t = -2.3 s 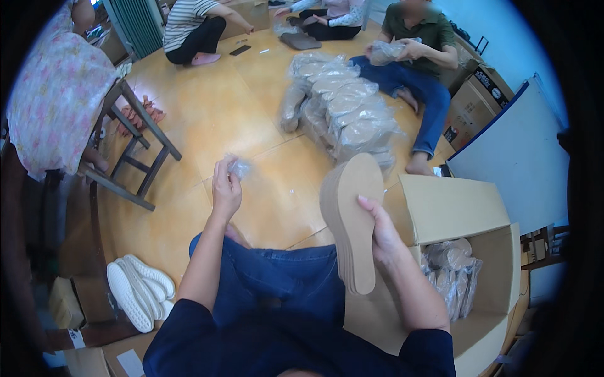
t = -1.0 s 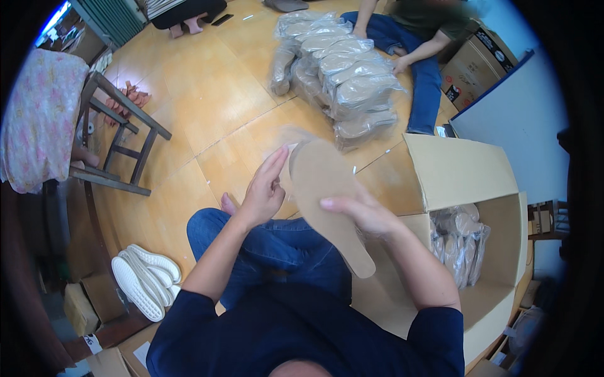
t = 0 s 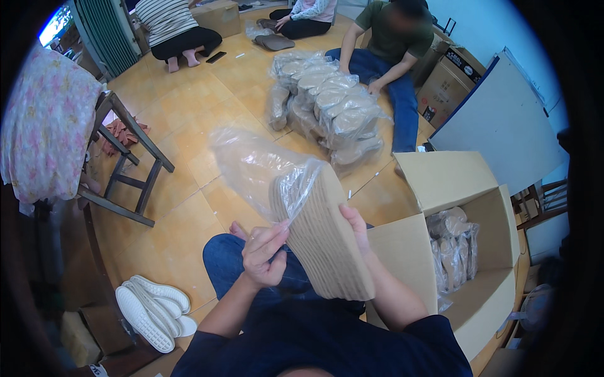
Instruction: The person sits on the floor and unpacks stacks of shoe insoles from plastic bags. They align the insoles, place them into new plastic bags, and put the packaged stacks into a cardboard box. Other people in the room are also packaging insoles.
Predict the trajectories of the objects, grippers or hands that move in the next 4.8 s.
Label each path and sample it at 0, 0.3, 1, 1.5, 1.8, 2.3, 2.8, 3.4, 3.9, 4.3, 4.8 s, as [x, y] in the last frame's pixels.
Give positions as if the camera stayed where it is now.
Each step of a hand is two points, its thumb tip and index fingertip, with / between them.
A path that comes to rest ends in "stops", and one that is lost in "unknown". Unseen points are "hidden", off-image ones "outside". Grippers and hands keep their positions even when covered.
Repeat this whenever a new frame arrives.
stack of tan insoles: [321, 231] [311, 225] [315, 243] [293, 229] [280, 217] [286, 196] [287, 205] [298, 210] [274, 182] [267, 194] [386, 145]
clear plastic bag: [264, 174] [248, 191] [279, 176] [279, 175] [266, 168] [280, 182] [285, 198] [295, 211] [276, 187] [271, 198] [383, 156]
left hand: [278, 245]/[286, 229] [280, 193]/[282, 187] [298, 227]/[306, 222] [261, 203]/[275, 190] [249, 192]/[267, 177] [264, 205]/[269, 180] [260, 213]/[275, 204] [268, 221]/[276, 203] [260, 202]/[261, 182] [261, 185]/[254, 157] [363, 225]/[361, 180]
right hand: [341, 204]/[310, 208] [314, 214]/[297, 210] [313, 214]/[299, 214] [287, 219]/[299, 187] [289, 256]/[304, 209] [294, 261]/[303, 211] [283, 260]/[301, 214] [292, 213]/[335, 178] [283, 194]/[308, 156] [267, 212]/[294, 144] [406, 129]/[418, 94]

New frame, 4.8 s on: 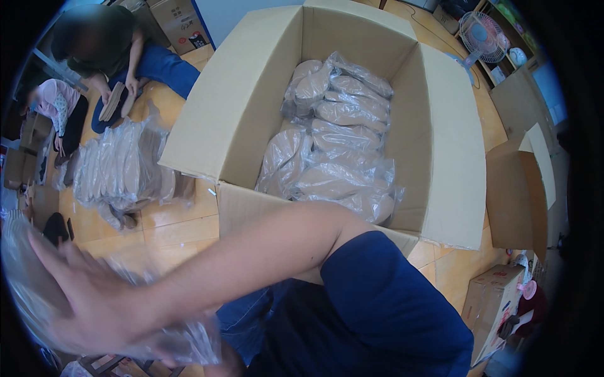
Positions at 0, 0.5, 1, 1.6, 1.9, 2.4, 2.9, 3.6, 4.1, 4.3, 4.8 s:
stack of tan insoles: [90, 302] [316, 73] [301, 83] [278, 147] [284, 143] [261, 157] stops
clear plastic bag: [99, 306] [317, 79] [300, 87] [279, 151] [284, 143] [261, 157] stops
stack of tan embossed insoles: [140, 162] [140, 162] [140, 162] [140, 162] [140, 162] [140, 162] [140, 162] [134, 172] [166, 280] [163, 270] [192, 264]
clear plastic bag: [140, 162] [140, 162] [140, 162] [140, 162] [140, 162] [140, 162] [140, 162] [129, 172] [160, 281] [159, 271] [188, 267]
left hand: [170, 319]/[137, 285] [198, 284]/[187, 268] [213, 276]/[205, 263] [218, 265]/[211, 253] [223, 275]/[215, 264] [211, 286]/[207, 277] [153, 238]/[141, 226] [109, 193]/[117, 190] [138, 283]/[146, 278] [142, 273]/[147, 270] [186, 269]/[186, 268]
right hand: [69, 322]/[48, 224] [328, 28]/[299, 43] [309, 63]/[291, 73] [265, 144]/[267, 161] [269, 144]/[267, 166] [231, 110]/[225, 127] [204, 264]/[185, 255] [189, 248]/[183, 236] [152, 259]/[149, 252] [156, 257]/[153, 245] [215, 271]/[211, 268]

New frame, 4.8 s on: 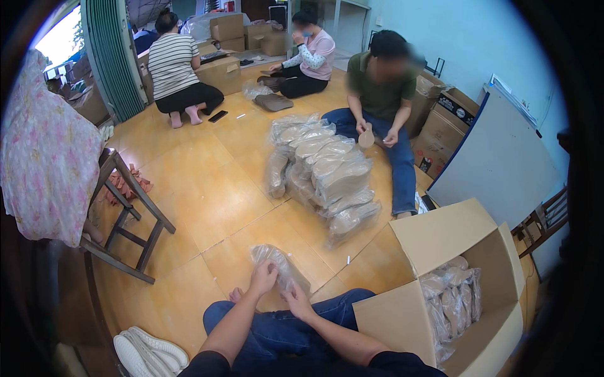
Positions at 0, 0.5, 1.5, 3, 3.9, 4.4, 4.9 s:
stack of tan embossed insoles: [281, 270] [277, 270] [257, 241] [363, 274] [286, 266] [313, 268] [285, 277]
clear plastic bag: [278, 269] [275, 270] [257, 242] [227, 281] [225, 288] stops
left hand: [276, 268]/[275, 266] [261, 253]/[251, 248] [249, 257]/[272, 244] [222, 297]/[223, 295] [256, 274]/[285, 257] [310, 309]/[288, 258] [252, 261]/[286, 253]
right hand: [287, 294]/[286, 289] [283, 286]/[286, 280] [268, 278]/[282, 251] [399, 275]/[340, 252] [284, 303]/[330, 254] [344, 271]/[318, 253] [306, 270]/[313, 247]

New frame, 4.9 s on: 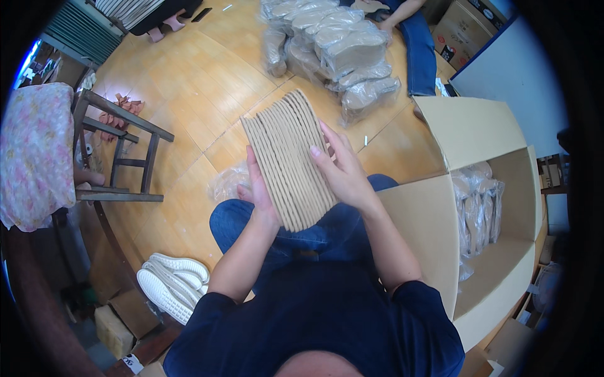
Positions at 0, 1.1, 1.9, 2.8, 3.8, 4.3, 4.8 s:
stack of tan embossed insoles: [290, 162] [306, 143] [310, 147] [314, 142] [306, 144] [305, 140] [228, 133]
left hand: [248, 148]/[288, 133] [312, 163]/[284, 143] [304, 155]/[295, 141] [318, 167]/[299, 144] [306, 157]/[294, 142] [304, 155]/[294, 143] [240, 152]/[230, 143]
right hand: [313, 150]/[321, 123] [316, 156]/[329, 145] [320, 154]/[331, 145] [337, 153]/[348, 152] [306, 144]/[315, 134] [308, 147]/[322, 132] [277, 154]/[283, 137]

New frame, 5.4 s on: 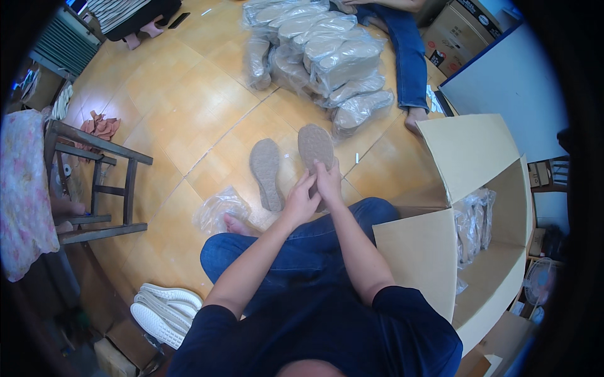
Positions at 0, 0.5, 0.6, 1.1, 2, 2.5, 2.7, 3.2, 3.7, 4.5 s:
stack of tan embossed insoles: [317, 156] [312, 164] [309, 165] [262, 140] [335, 207] [327, 190] [305, 191] [319, 192] [317, 195] [303, 207]
left hand: [317, 189]/[309, 169] [310, 167]/[299, 170] [312, 163]/[305, 166] [252, 136]/[270, 120] [293, 242]/[312, 172] [317, 204]/[325, 160] [312, 208]/[318, 164] [335, 211]/[325, 176] [326, 210]/[320, 175] [326, 215]/[318, 179]
right hand: [312, 161]/[326, 154] [318, 167]/[331, 167] [317, 163]/[325, 162] [316, 154]/[320, 121] [362, 241]/[353, 179] [362, 213]/[343, 180] [387, 161]/[375, 135] [358, 186]/[357, 155] [353, 193]/[348, 160] [383, 153]/[380, 123]

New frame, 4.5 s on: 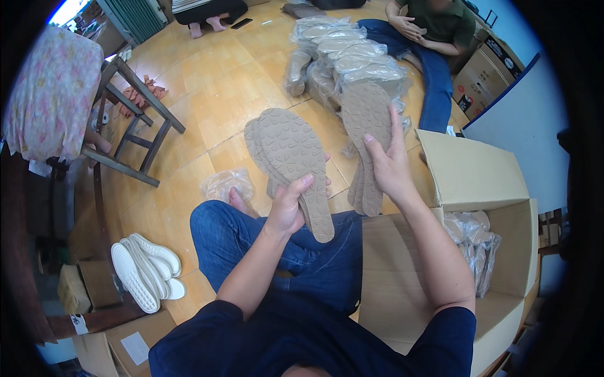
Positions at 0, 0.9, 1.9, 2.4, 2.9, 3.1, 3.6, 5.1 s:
stack of tan embossed insoles: [293, 170] [297, 164] [314, 148] [364, 150] [361, 148] [340, 147] [338, 153] [317, 155]
left hand: [310, 178]/[313, 152] [309, 170]/[313, 149] [305, 154]/[303, 134] [280, 138]/[312, 127] [282, 130]/[320, 124] [314, 140]/[321, 125] [332, 164]/[309, 128] [280, 157]/[259, 160]
right hand: [371, 134]/[373, 112] [352, 148]/[369, 121] [349, 148]/[363, 118] [364, 147]/[387, 111] [362, 134]/[389, 108] [357, 137]/[379, 108] [362, 142]/[376, 111] [386, 122]/[384, 116]

